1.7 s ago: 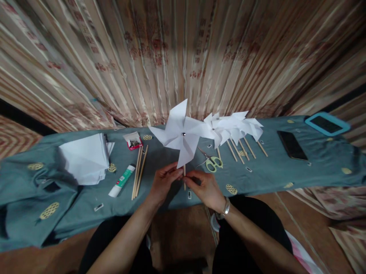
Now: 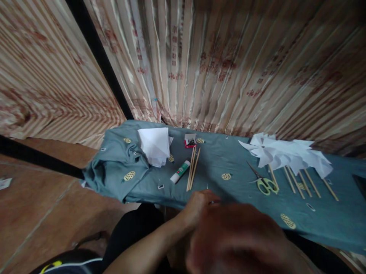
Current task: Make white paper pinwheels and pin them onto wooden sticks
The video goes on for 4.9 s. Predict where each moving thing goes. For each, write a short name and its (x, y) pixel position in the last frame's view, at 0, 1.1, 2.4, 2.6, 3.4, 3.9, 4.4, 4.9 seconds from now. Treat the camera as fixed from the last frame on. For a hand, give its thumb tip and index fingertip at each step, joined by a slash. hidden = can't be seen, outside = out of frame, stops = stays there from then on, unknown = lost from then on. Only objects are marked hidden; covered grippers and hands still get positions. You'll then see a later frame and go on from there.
square white paper sheet: (154, 142) (152, 141) (226, 181) (232, 181) (234, 181) (229, 181) stops
left hand: (218, 202)/(223, 207) (228, 224)/(228, 227) (218, 192)/(214, 179) (216, 188)/(223, 183) (223, 191)/(224, 182) (217, 191)/(221, 185) (229, 214)/(235, 196) (230, 216)/(235, 195)
right hand: outside (155, 158)/(158, 162) (241, 196)/(234, 188) (246, 194)/(237, 187) (240, 180)/(237, 175) (236, 177)/(234, 169) (236, 176)/(233, 169) (234, 186)/(235, 171)

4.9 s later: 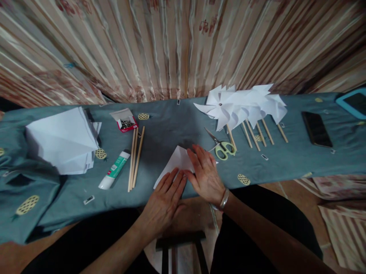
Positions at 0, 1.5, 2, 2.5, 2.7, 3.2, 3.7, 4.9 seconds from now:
square white paper sheet: (179, 161) (199, 152) (190, 162) (191, 169) (190, 175) (189, 176) (188, 174) (190, 182)
green-handled scissors: (221, 146) (221, 146) (221, 146) (221, 146) (221, 146) (218, 146) (222, 166) (207, 182)
left hand: (185, 202)/(188, 178) (183, 209)/(184, 188) (187, 188)/(193, 173) (185, 196)/(194, 187) (180, 204)/(193, 190) (182, 164)/(165, 134) (186, 156)/(182, 159) (195, 164)/(191, 166)
right hand: (186, 168)/(186, 149) (222, 164)/(218, 156) (207, 189)/(201, 181) (213, 178)/(203, 166) (210, 183)/(195, 172) (224, 152)/(222, 146) (218, 178)/(213, 157) (201, 192)/(197, 178)

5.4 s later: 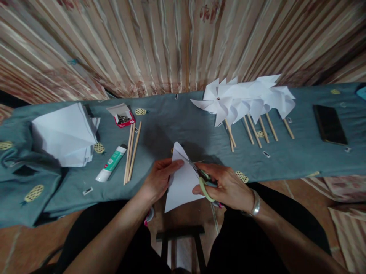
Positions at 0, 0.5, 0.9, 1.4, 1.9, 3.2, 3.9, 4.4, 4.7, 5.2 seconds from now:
square white paper sheet: (182, 181) (182, 179) (183, 184) (183, 190) (179, 174) (173, 170) (171, 159) (171, 156) stops
green-handled scissors: (200, 179) (199, 177) (199, 178) (199, 176) (211, 149) (209, 140) stops
left hand: (186, 163)/(186, 165) (186, 162)/(185, 163) (188, 167)/(188, 170) (190, 172)/(189, 176) (173, 150)/(174, 152) (166, 152)/(166, 143) (158, 172)/(166, 155) (164, 175)/(171, 161) stops
right hand: (192, 191)/(191, 167) (193, 189)/(191, 176) (191, 188)/(191, 175) (191, 188)/(190, 174) (210, 153)/(211, 139) (188, 174)/(173, 164) (176, 161)/(175, 151) (176, 159)/(175, 151) (176, 158)/(175, 151) (171, 174)/(169, 171)

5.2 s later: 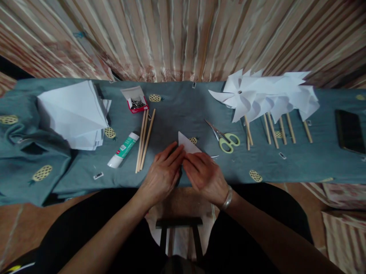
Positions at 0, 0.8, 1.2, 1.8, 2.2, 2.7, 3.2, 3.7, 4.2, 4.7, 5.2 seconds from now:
square white paper sheet: (186, 145) (189, 154) (192, 154) (193, 155) (196, 162) (198, 170) (198, 173) (194, 175) (191, 175) (193, 175) (184, 141)
left hand: (179, 167)/(186, 154) (184, 189)/(187, 160) (182, 182)/(187, 157) (181, 168)/(181, 159) (199, 188)/(195, 175) (201, 188)/(192, 163) (203, 191)/(190, 162) (204, 185)/(185, 153) (183, 183)/(186, 164) (187, 179)/(177, 148) (171, 147)/(156, 109)
right hand: (186, 166)/(183, 162) (211, 179)/(201, 167) (220, 160)/(214, 146) (214, 161)/(208, 158) (212, 171)/(205, 166) (213, 165)/(206, 159) (207, 169)/(206, 170) (209, 184)/(194, 187) (213, 169)/(202, 162) (210, 155)/(199, 153) (232, 137)/(228, 130)

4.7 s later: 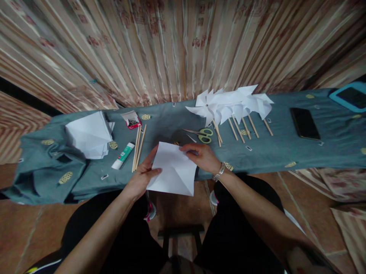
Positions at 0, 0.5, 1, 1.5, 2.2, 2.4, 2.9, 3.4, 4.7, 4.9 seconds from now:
square white paper sheet: (173, 168) (164, 144) (154, 130) (157, 126) (165, 132) (166, 132) (167, 134) (168, 136) (171, 141) (172, 141)
green-handled scissors: (202, 134) (199, 135) (198, 139) (197, 156) (197, 157) (197, 158) (195, 159) (192, 158) (189, 158) (189, 158)
left hand: (165, 169)/(161, 150) (154, 148)/(144, 125) (152, 140)/(143, 128) (153, 134)/(148, 122) (161, 140)/(157, 127) (161, 141)/(158, 127) (162, 142)/(159, 128) (163, 144)/(161, 130) (166, 149)/(165, 134) (166, 149)/(165, 134)
right hand: (186, 153)/(178, 152) (204, 139)/(202, 134) (200, 145)/(199, 139) (197, 165)/(194, 155) (197, 167)/(193, 158) (197, 168)/(193, 158) (195, 169)/(192, 161) (193, 169)/(189, 162) (188, 170)/(191, 170) (188, 168)/(192, 170)

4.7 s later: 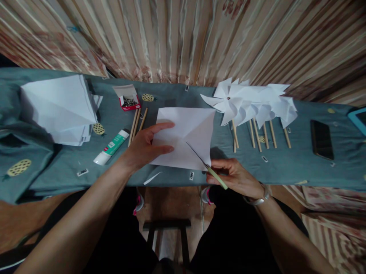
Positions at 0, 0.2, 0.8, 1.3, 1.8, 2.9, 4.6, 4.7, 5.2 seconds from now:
square white paper sheet: (183, 139) (183, 139) (175, 130) (194, 152) (200, 130) (157, 111) (165, 118) stops
green-handled scissors: (208, 167) (208, 168) (211, 167) (248, 129) (250, 123) (199, 167) (195, 165) stops
left hand: (176, 149)/(174, 126) (176, 149)/(174, 126) (168, 142)/(165, 119) (179, 161)/(178, 117) (153, 126)/(170, 118) (159, 124)/(152, 108) (165, 131)/(161, 118) stops
right hand: (204, 183)/(203, 179) (204, 181)/(204, 180) (213, 184)/(207, 177) (236, 137)/(229, 127) (230, 128)/(234, 122) (194, 181)/(188, 175) (187, 180)/(186, 173) stops

